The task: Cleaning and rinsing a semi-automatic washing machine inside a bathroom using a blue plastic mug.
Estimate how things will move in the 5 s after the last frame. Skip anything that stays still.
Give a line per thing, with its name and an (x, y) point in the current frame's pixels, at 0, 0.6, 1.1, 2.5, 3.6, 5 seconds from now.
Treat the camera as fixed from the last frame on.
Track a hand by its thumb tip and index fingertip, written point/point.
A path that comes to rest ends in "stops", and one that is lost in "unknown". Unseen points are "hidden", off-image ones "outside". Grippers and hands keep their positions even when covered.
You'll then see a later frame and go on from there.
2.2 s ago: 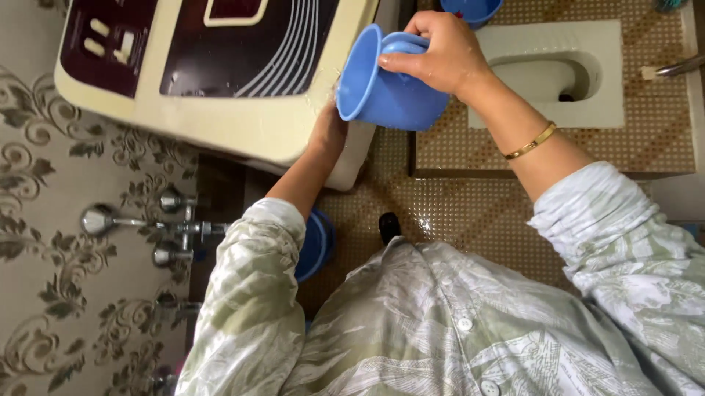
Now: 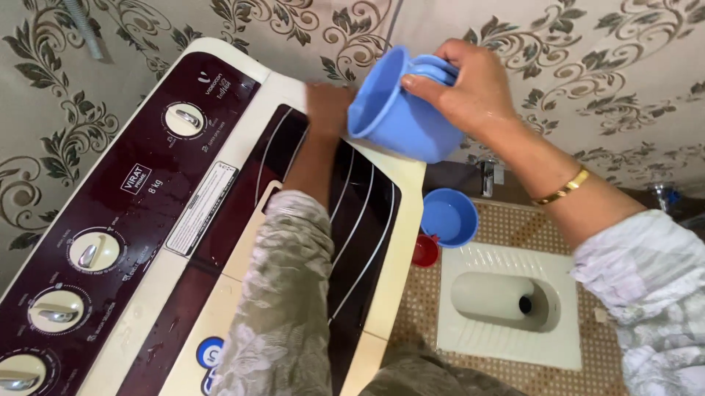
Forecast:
blue plastic mug: (405, 108) (317, 36) (398, 100) outside outside outside
left hand: (351, 102)/(348, 99) (272, 46)/(227, 22) (336, 101)/(326, 77) outside outside outside
right hand: (408, 85)/(432, 76) outside (403, 67)/(426, 64) outside outside outside

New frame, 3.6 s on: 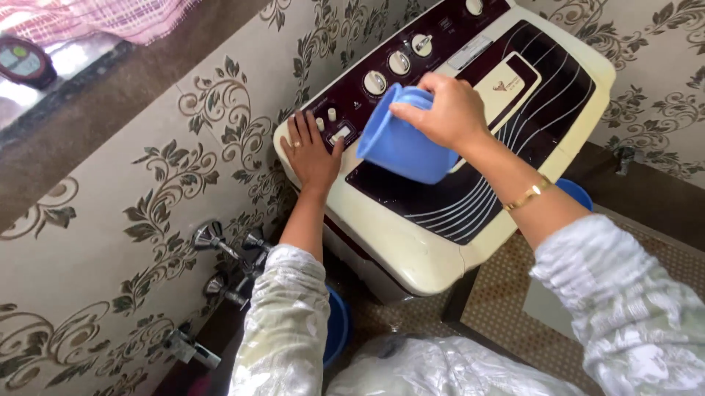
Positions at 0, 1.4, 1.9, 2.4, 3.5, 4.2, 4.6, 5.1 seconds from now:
blue plastic mug: (408, 136) (604, 190) (628, 188) (487, 234) (555, 75) (488, 257) (416, 343) (436, 319)
cream and maroon washing machine lid: (438, 171) (438, 171) (438, 171) (438, 171) (438, 171) (454, 151) (467, 139) (437, 133)
left hand: (344, 141)/(310, 112) (516, 202)/(495, 172) (594, 228)/(567, 182) (512, 228)/(462, 204) (576, 95)/(541, 54) (509, 273)/(467, 282) (438, 356)/(402, 376) (457, 332)/(422, 352)
right hand: (394, 110)/(419, 103) (613, 170)/(626, 158) (680, 178)/(682, 181) (478, 215)/(478, 195) (570, 111)/(583, 95) (542, 204)/(526, 211) (557, 188)/(547, 190) unknown

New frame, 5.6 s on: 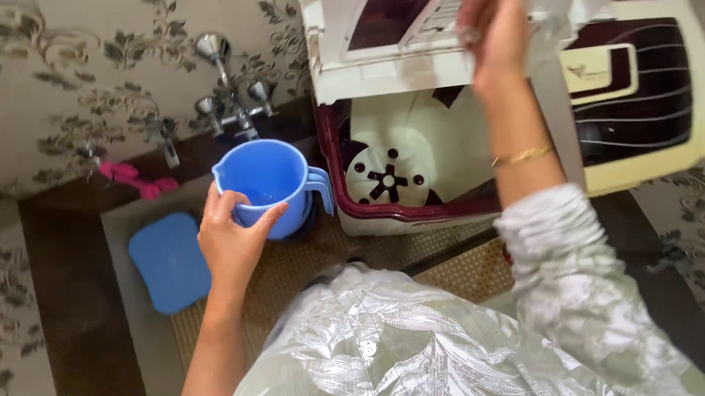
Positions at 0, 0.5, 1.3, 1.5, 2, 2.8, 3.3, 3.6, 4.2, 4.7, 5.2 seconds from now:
blue plastic mug: (264, 187) (189, 216) (279, 191) (273, 200) (228, 185) (381, 105) (443, 116) (406, 143) (422, 165) (451, 126) (428, 122)
cream and maroon washing machine lid: (429, 56) (403, 31) stops
left hand: (285, 206)/(248, 209) (198, 230)/(164, 229) (200, 267)/(190, 268) (200, 267)/(191, 268) (183, 221)/(176, 211) (296, 150)/(295, 141) (372, 166)/(361, 169) (353, 163)/(346, 154) (368, 131)/(361, 138) (368, 136)/(359, 142) (365, 154)/(354, 152)

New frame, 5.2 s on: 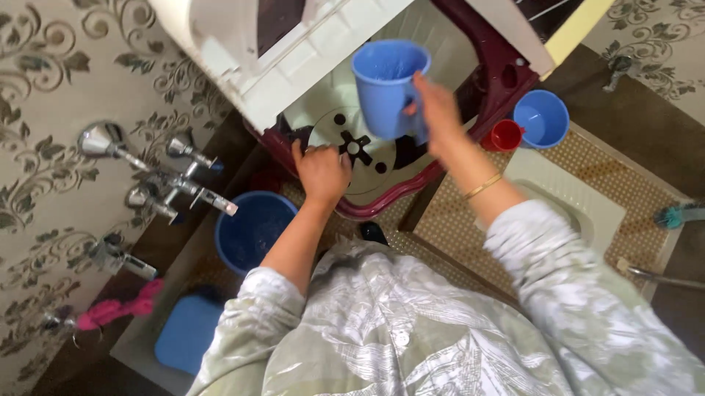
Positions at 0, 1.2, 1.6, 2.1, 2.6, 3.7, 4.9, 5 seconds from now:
blue plastic mug: (391, 88) (377, 129) (403, 74) (240, 212) (258, 234) (213, 278) (391, 127) (411, 124)
left hand: (346, 155)/(334, 159) (338, 128)/(331, 142) (338, 134)/(331, 146) (213, 271)/(228, 265) (209, 361)/(222, 350) (221, 320)/(176, 297) (393, 154)/(390, 132) (394, 157)/(392, 135)
right hand: (419, 73)/(407, 91) (417, 134)/(414, 129) (411, 84)/(417, 76) (288, 188)/(287, 194) (252, 255)/(258, 247) (271, 242)/(267, 252) (402, 112)/(397, 112) (404, 99)/(399, 98)

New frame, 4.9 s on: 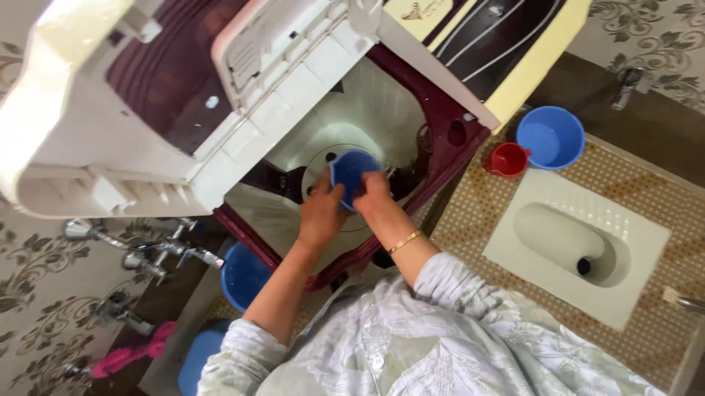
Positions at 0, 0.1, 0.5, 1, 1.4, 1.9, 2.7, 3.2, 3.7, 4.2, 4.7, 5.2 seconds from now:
blue plastic mug: (355, 178) (366, 179) (334, 184) (349, 191) (302, 194) (318, 196) (346, 156) (309, 221) (329, 199) (169, 342) (256, 281) (244, 302)
left hand: (350, 210)/(343, 190) (353, 212)/(348, 192) (342, 203)/(325, 190) (351, 219)/(335, 207) (318, 204)/(298, 206) (286, 233)/(270, 213) (288, 243)/(284, 243) (282, 248)/(277, 254) (281, 258)/(275, 259) (206, 329)/(211, 325) (232, 391)/(238, 383) (232, 390)/(241, 381)
right hand: (372, 158)/(368, 158) (370, 147)/(365, 146) (372, 130)/(371, 130) (342, 161)/(342, 166) (302, 158)/(311, 149) (315, 185)/(337, 178) (365, 146)/(373, 145) (299, 196)/(318, 193) (369, 210)/(363, 212) (200, 352)/(215, 335) (262, 303)/(259, 298) (255, 307)/(259, 295)

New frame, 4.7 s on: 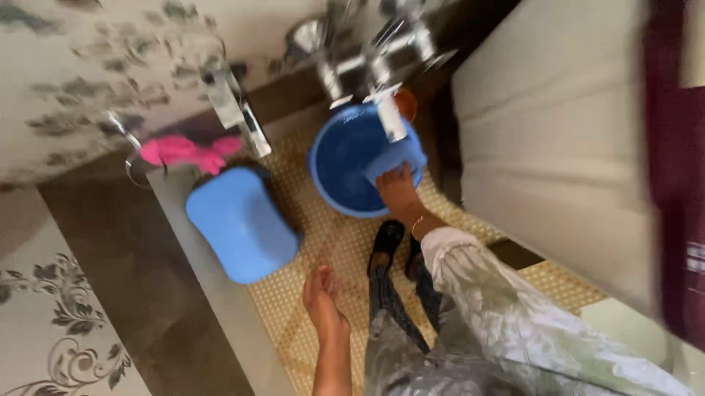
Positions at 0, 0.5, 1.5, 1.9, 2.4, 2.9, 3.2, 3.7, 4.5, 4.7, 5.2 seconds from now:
blue plastic mug: (394, 163) (349, 171) hidden outside outside outside outside outside outside outside outside
left hand: (316, 274)/(325, 270) (313, 272)/(325, 268) outside outside outside outside outside (654, 369)/outside outside outside outside
right hand: (383, 193)/(382, 184) (360, 186)/(370, 175) unknown

